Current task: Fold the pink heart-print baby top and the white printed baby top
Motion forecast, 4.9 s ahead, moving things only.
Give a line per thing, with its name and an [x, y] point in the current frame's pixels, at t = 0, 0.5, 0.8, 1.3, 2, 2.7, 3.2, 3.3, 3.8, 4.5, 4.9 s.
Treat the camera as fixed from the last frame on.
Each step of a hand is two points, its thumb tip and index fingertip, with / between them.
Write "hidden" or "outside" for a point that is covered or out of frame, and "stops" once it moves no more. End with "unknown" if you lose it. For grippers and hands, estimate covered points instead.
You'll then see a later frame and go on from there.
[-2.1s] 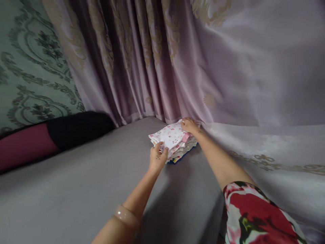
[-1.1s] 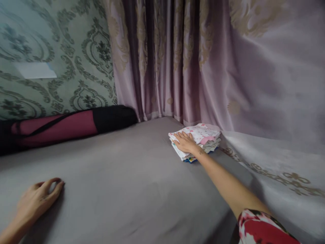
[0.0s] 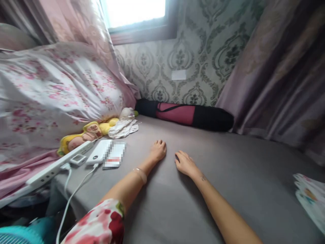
white printed baby top: [123, 127] [123, 127] [123, 127] [123, 127] [131, 123] [180, 137] [192, 149] [200, 156] [197, 168] [194, 164] [195, 163]
left hand: [165, 146]/[166, 146] [132, 131]/[134, 131] [113, 129]/[115, 127] [114, 128]/[113, 127] [128, 120]/[129, 118] [174, 114]/[177, 113] [193, 127]/[192, 127] [197, 134]/[195, 134] [209, 151]/[207, 154] [177, 151]/[180, 149] [179, 145]/[178, 146]
right hand: [177, 160]/[175, 155] [174, 158]/[173, 153] [174, 159]/[173, 152] [174, 158]/[173, 153] [174, 158]/[173, 152] [198, 133]/[196, 130] [212, 140]/[207, 144] [223, 144]/[217, 148] [208, 154]/[205, 156] [212, 149]/[208, 152] [213, 149]/[209, 150]

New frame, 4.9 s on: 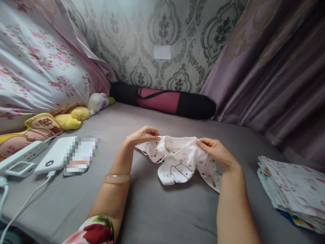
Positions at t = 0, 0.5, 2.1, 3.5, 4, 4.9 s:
white printed baby top: [177, 159] [179, 150] [178, 144] [187, 131] [185, 131] [172, 171]
left hand: [161, 140]/[160, 140] [164, 120]/[163, 120] [169, 117]/[164, 116] [172, 103]/[169, 105] [155, 105]/[156, 100] [158, 137]/[158, 139]
right hand: [197, 143]/[192, 143] [200, 140]/[200, 140] [213, 134]/[211, 133] [213, 113]/[210, 115] [240, 123]/[230, 118] [191, 146]/[190, 148]

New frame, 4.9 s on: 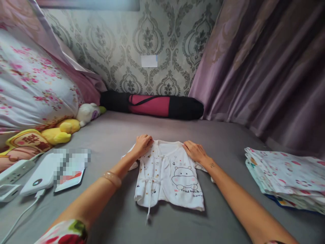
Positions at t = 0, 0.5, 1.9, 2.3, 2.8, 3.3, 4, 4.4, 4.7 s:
white printed baby top: [169, 174] [167, 158] [166, 149] [167, 149] [166, 149] [166, 149] stops
left hand: [152, 141]/[152, 143] [154, 132]/[153, 133] [188, 158]/[187, 157] [186, 159]/[186, 157] [184, 158]/[185, 157] [183, 158]/[183, 155] [134, 138]/[132, 140] [134, 145]/[130, 146] [130, 142]/[132, 141]
right hand: [184, 146]/[184, 148] [180, 136]/[181, 138] [203, 155]/[204, 152] [217, 144]/[208, 141] [213, 147]/[214, 146] [209, 141]/[210, 137] [188, 141]/[190, 137] [177, 130]/[178, 129] [153, 130]/[150, 129]

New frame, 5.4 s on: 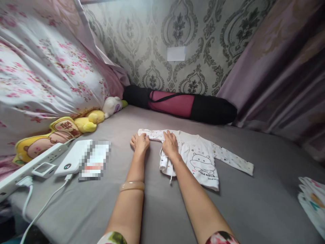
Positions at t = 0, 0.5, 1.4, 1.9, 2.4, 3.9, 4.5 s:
left hand: [146, 136]/[145, 135] [160, 135]/[161, 136] [178, 158]/[178, 158] [180, 175]/[174, 169] [175, 167]/[176, 168] [182, 141]/[181, 142] [181, 141]/[180, 142]
right hand: [167, 141]/[164, 133] [180, 138]/[176, 135] [182, 165]/[186, 165] [188, 170]/[186, 172] [191, 161]/[188, 164] [189, 151]/[186, 150] [187, 149]/[187, 149]

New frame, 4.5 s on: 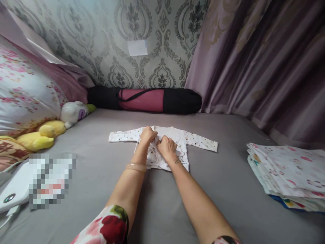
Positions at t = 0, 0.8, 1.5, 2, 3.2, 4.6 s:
left hand: [155, 135]/[155, 137] [161, 130]/[159, 136] [160, 132]/[158, 136] [154, 134]/[155, 134] [138, 129]/[140, 129] [141, 164]/[143, 159]
right hand: [161, 141]/[161, 141] [160, 140]/[157, 140] [166, 139]/[163, 139] [166, 140]/[164, 138] [155, 142]/[159, 134] [190, 158]/[193, 165]

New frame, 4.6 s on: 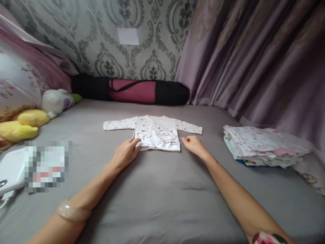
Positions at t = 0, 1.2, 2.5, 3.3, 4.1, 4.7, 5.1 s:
left hand: [139, 146]/[141, 142] [131, 152]/[132, 150] [133, 155]/[137, 152] [130, 152]/[133, 154] [139, 152]/[144, 150] [140, 150]/[140, 153] [140, 150]/[142, 150]
right hand: [182, 139]/[183, 145] [178, 150]/[175, 145] [136, 118]/[134, 117] [131, 136]/[133, 128] [149, 143]/[150, 140] [154, 136]/[151, 140] [149, 140]/[152, 132]

